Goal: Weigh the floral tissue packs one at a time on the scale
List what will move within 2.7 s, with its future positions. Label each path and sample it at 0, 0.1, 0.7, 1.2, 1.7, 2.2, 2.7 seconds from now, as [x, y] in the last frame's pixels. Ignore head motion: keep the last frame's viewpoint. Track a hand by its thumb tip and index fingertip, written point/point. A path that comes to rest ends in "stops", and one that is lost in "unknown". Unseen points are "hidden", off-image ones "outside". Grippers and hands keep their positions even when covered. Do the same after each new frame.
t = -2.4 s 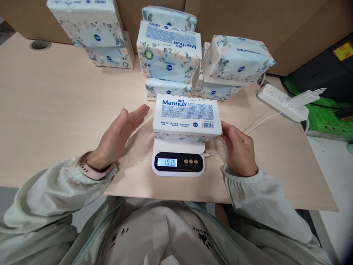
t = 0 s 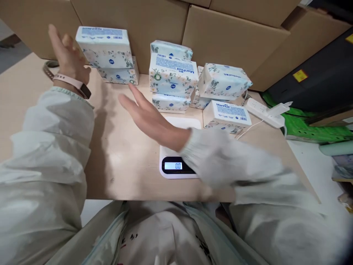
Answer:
floral tissue pack: [105, 48] [105, 48] [107, 64] [169, 97] [188, 129] [244, 105] [244, 105]
left hand: [64, 22]/[111, 50] [60, 29]/[94, 31] [66, 54]/[90, 54] [85, 133]/[147, 99] [162, 147]/[171, 119] [136, 140]/[149, 113] [134, 141]/[151, 114]
right hand: [126, 87]/[126, 84] [112, 57]/[133, 68] [108, 64]/[138, 69] [195, 154]/[201, 94] [200, 160]/[200, 133] [236, 145]/[225, 128] [234, 145]/[218, 133]

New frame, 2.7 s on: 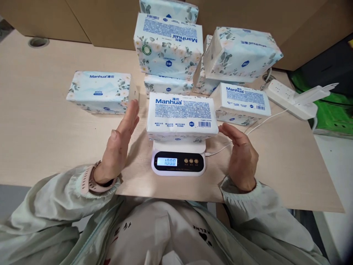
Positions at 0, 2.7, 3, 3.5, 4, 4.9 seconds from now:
floral tissue pack: [102, 92] [109, 88] [182, 114] [183, 118] stops
left hand: [110, 137]/[135, 102] outside/[88, 87] [126, 130]/[144, 108] [115, 113]/[138, 114] [115, 113]/[140, 114] [126, 117]/[143, 120]
right hand: [241, 143]/[223, 125] [135, 117]/[133, 96] [217, 147]/[214, 120] [234, 130]/[222, 122] [231, 130]/[231, 124] [230, 132]/[227, 129]

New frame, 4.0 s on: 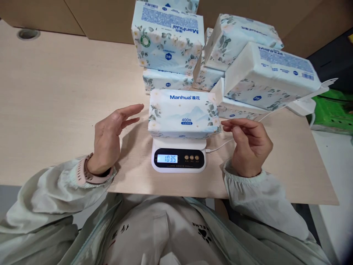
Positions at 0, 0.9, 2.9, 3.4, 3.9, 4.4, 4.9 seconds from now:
floral tissue pack: [184, 113] [184, 113] [117, 88] [90, 82] stops
floral tissue pack: [168, 38] [168, 38] [168, 38] [168, 38] [166, 36] [184, 112] [185, 110]
left hand: [113, 108]/[139, 109] [124, 112]/[142, 116] unknown
right hand: [233, 125]/[233, 119] [231, 127]/[228, 124] [147, 125]/[146, 92] [124, 85]/[130, 72] [200, 46]/[190, 36] [230, 134]/[225, 111] [252, 131]/[233, 117]

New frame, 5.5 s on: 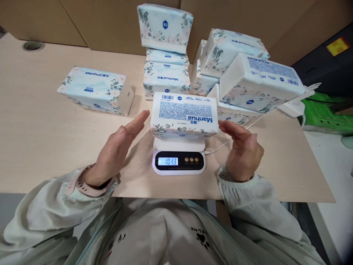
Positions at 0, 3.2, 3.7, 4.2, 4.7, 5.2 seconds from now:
floral tissue pack: [167, 78] [167, 78] [163, 84] [176, 72] [189, 116] [190, 115]
left hand: [127, 122]/[151, 113] [110, 84]/[68, 58] [140, 72]/[150, 74] [122, 87]/[135, 84] [133, 123]/[138, 104] [110, 111]/[132, 102]
right hand: [251, 134]/[225, 123] [154, 97]/[157, 72] [178, 80]/[174, 86] [208, 102]/[198, 77] [239, 131]/[225, 119] [248, 132]/[227, 123]

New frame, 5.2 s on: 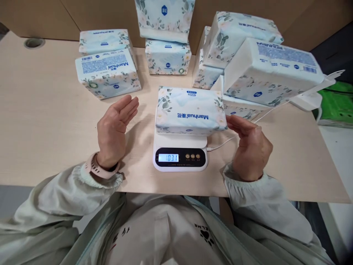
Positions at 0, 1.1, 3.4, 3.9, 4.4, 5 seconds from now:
floral tissue pack: [165, 18] [165, 18] [165, 18] [167, 2] outside [187, 110]
right hand: [253, 127]/[230, 118] [250, 128]/[224, 125] outside unknown

